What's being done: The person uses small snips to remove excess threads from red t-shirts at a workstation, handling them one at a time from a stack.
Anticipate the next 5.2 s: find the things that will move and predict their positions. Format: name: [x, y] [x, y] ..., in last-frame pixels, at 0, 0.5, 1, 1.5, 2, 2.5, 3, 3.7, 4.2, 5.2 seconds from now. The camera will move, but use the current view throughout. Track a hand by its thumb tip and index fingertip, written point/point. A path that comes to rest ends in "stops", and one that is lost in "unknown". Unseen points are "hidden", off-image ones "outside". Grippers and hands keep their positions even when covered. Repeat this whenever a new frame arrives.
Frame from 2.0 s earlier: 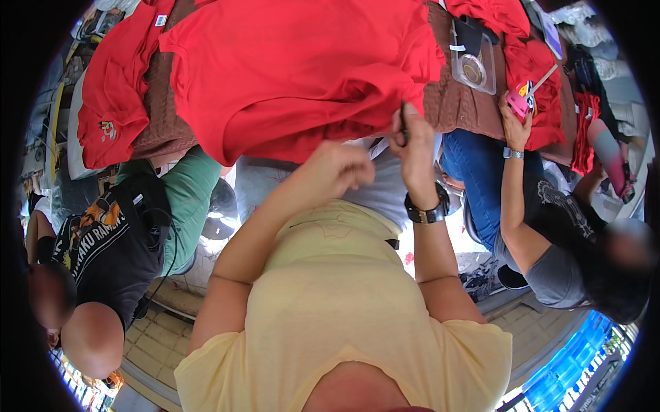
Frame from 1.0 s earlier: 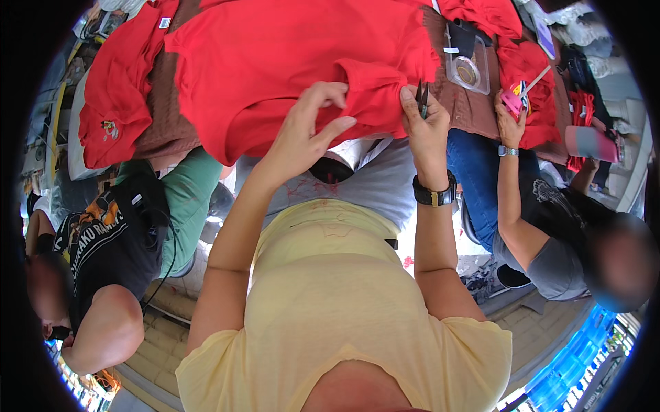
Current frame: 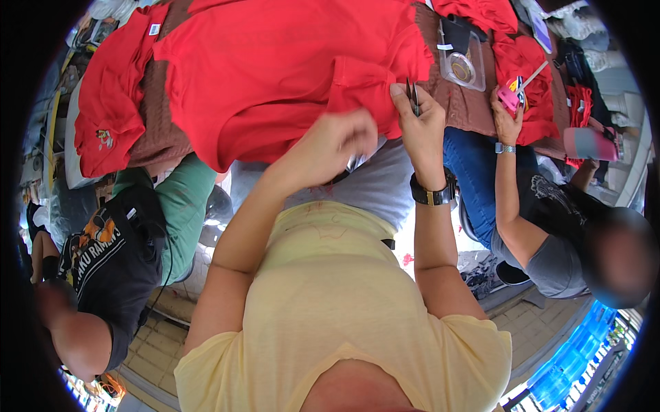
red t-shirt: [294, 74] [287, 70] [287, 69] [287, 70] [287, 72] [281, 67] [283, 70] [295, 72] [313, 48] [276, 67]
small black thread snips: [412, 98] [410, 95] [413, 99] [411, 102] [416, 109] [407, 98] [407, 88] [416, 105] [474, 57] [394, 65]
left hand: [367, 148]/[368, 143] [364, 77]/[359, 70] [361, 99]/[364, 75] [351, 105]/[363, 80] [346, 110]/[357, 80] [324, 94]/[323, 72] [327, 126]/[313, 86] [306, 130]/[306, 133] [234, 117]/[242, 96] [219, 97]/[205, 95]
right hand: [393, 89]/[390, 94] [389, 89]/[385, 90] [386, 91]/[388, 86] [383, 98]/[387, 94] [389, 101]/[394, 100] [375, 91]/[378, 83] [381, 79]/[381, 82] [389, 99]/[391, 95] [447, 34]/[450, 33] [368, 67]/[381, 51]

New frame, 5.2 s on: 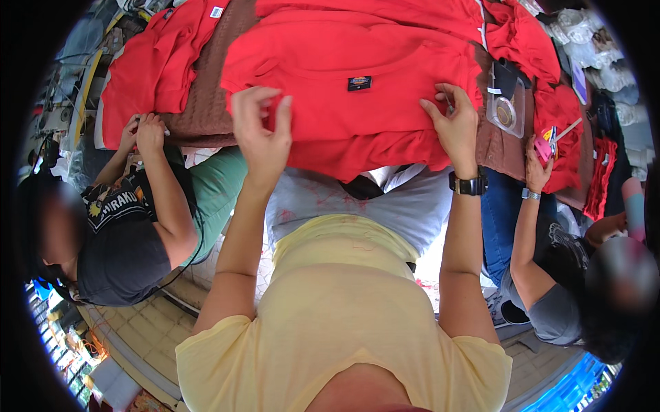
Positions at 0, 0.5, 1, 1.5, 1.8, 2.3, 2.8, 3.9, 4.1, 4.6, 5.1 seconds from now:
red t-shirt: [345, 82] [371, 69] [337, 83] [358, 86] [353, 86] [354, 87] [357, 100] [394, 102] [388, 96] [355, 72] [321, 57]
small black thread snips: [450, 103] [437, 82] [415, 51] [505, 103] [437, 82] [501, 61] [384, 93] [467, 127] [466, 138] [475, 134] [454, 92]
left hand: [288, 98]/[274, 92] [266, 97]/[248, 88] [299, 109]/[277, 82] [294, 91]/[289, 71] [278, 60]/[275, 55] [291, 78]/[286, 68] [352, 92]/[347, 82] [387, 87]/[392, 68] [388, 70]/[390, 46] [448, 80]/[449, 79] [446, 129]/[459, 104]
right hand: [426, 100]/[440, 87] [294, 72]/[299, 56] [384, 51]/[389, 46] [491, 89]/[504, 79] [427, 90]/[438, 71] [475, 48]/[495, 38] [372, 94]/[376, 82] [441, 115]/[443, 113] [442, 127]/[445, 126] [448, 117]/[453, 110] [431, 80]/[438, 77]

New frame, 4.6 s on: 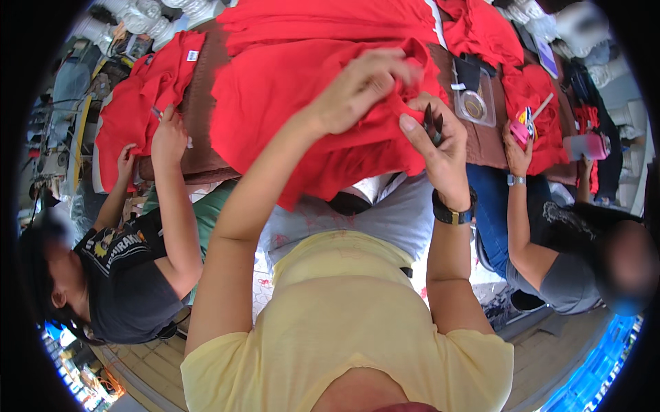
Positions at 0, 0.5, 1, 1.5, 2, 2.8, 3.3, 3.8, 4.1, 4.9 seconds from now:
red t-shirt: [315, 93] [291, 86] [327, 112] [325, 116] [357, 125] [314, 106] [313, 104] [314, 102] [318, 102] [318, 97]
small black thread snips: [433, 126] [417, 95] [411, 98] [412, 100] [434, 98] [417, 95] [421, 96] [421, 92] [442, 107] [405, 118]
left hand: [395, 82]/[401, 81] [396, 123]/[406, 100] [414, 315]/[438, 298] [430, 243]/[454, 207] [385, 74]/[405, 54] [383, 84]/[385, 79] [384, 83]/[385, 81] [387, 103]/[388, 98] [382, 95]/[379, 100] [387, 94]/[390, 99]
right hand: [404, 116]/[408, 108] [393, 88]/[399, 85] [389, 90]/[395, 90] [390, 92]/[395, 89] [406, 90]/[411, 82] [398, 91]/[400, 81] [402, 93]/[401, 85] [401, 89]/[400, 80] [418, 90]/[424, 84] [396, 113]/[404, 113]

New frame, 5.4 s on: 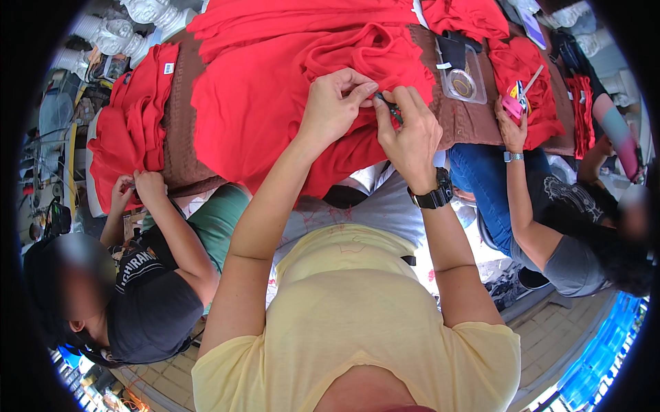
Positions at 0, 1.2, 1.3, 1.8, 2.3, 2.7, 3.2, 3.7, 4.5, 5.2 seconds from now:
red t-shirt: [294, 98] [298, 100] [299, 100] [300, 100] [304, 99] [305, 101] [306, 102] [299, 104] [299, 103] [317, 93]
small black thread snips: [389, 105] [404, 99] [404, 98] [397, 104] [380, 120] [377, 117] [382, 121] [403, 103] [376, 117] [423, 101]
left hand: [372, 83]/[375, 86] [367, 91]/[369, 86] [366, 91]/[367, 89] [365, 91]/[367, 93] [363, 87]/[363, 90] [370, 96]/[370, 97] [371, 103]/[370, 100] [364, 92]/[364, 88] [366, 94]/[365, 93] [356, 134]/[361, 131]
right hand: [380, 102]/[389, 100] [384, 94]/[384, 76] [383, 94]/[384, 75] [382, 101]/[382, 89] [386, 103]/[369, 125] [383, 100]/[370, 122] [383, 97]/[375, 121] [386, 100]/[389, 86] [383, 97]/[368, 124] [411, 106]/[406, 81]

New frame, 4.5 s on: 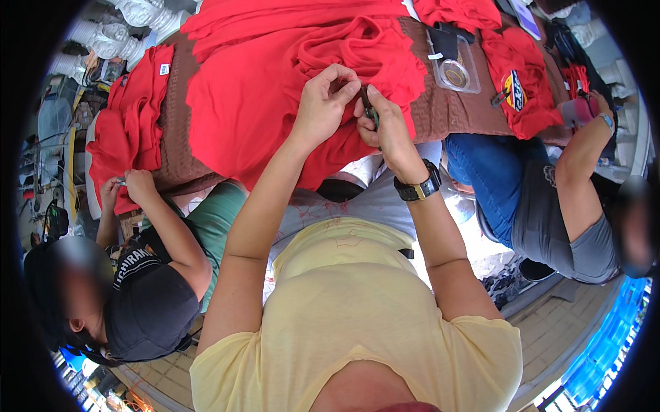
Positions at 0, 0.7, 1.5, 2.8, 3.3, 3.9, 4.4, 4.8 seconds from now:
red t-shirt: [291, 95] [308, 83] [271, 102] [289, 87] [294, 88] [291, 87] [299, 86] [300, 92]
small black thread snips: [368, 106] [414, 88] [392, 57] [387, 85] [357, 127] [354, 115] [393, 92] [408, 127]
left hand: [357, 84]/[356, 83] [348, 122]/[352, 120] [340, 100]/[325, 75] [325, 96]/[332, 100] [331, 103]/[336, 109] [330, 109]/[330, 111] [347, 139]/[331, 109] [225, 58]/[227, 48]
right hand: [374, 85]/[361, 113] [402, 93]/[396, 68] [369, 63]/[373, 60] [360, 88]/[366, 83] [366, 113]/[353, 139] [367, 102]/[359, 137] [372, 100]/[371, 74] [351, 131]/[355, 109]

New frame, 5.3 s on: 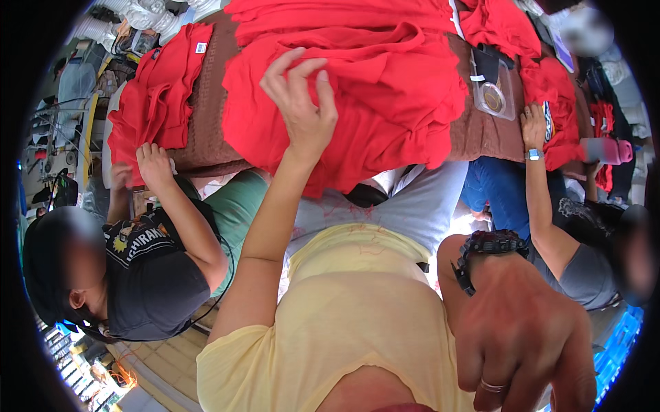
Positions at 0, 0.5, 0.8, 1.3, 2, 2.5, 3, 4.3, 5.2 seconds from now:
red t-shirt: [351, 101] [351, 99] [345, 96] [334, 73] [371, 98] [372, 92] [368, 88] [354, 91] [363, 97]
small black thread snips: [469, 151] [474, 147] [476, 145] [446, 31] [462, 95] [450, 97] [463, 87] [412, 80] [413, 100]
left hand: [323, 74]/[318, 60] [329, 46]/[312, 26] [305, 61]/[274, 40] outside [404, 54]/[397, 43] [408, 25]/[398, 11] [284, 3]/outside [353, 52]/[338, 54] [362, 110]/[358, 75]
right hand: [556, 396]/outside [559, 395]/outside [435, 146]/[421, 125] [403, 22]/[408, 7] [440, 92]/[446, 89] [434, 92]/[440, 92] [445, 81]/[449, 83] [408, 78]/[410, 72] [393, 90]/[388, 93]

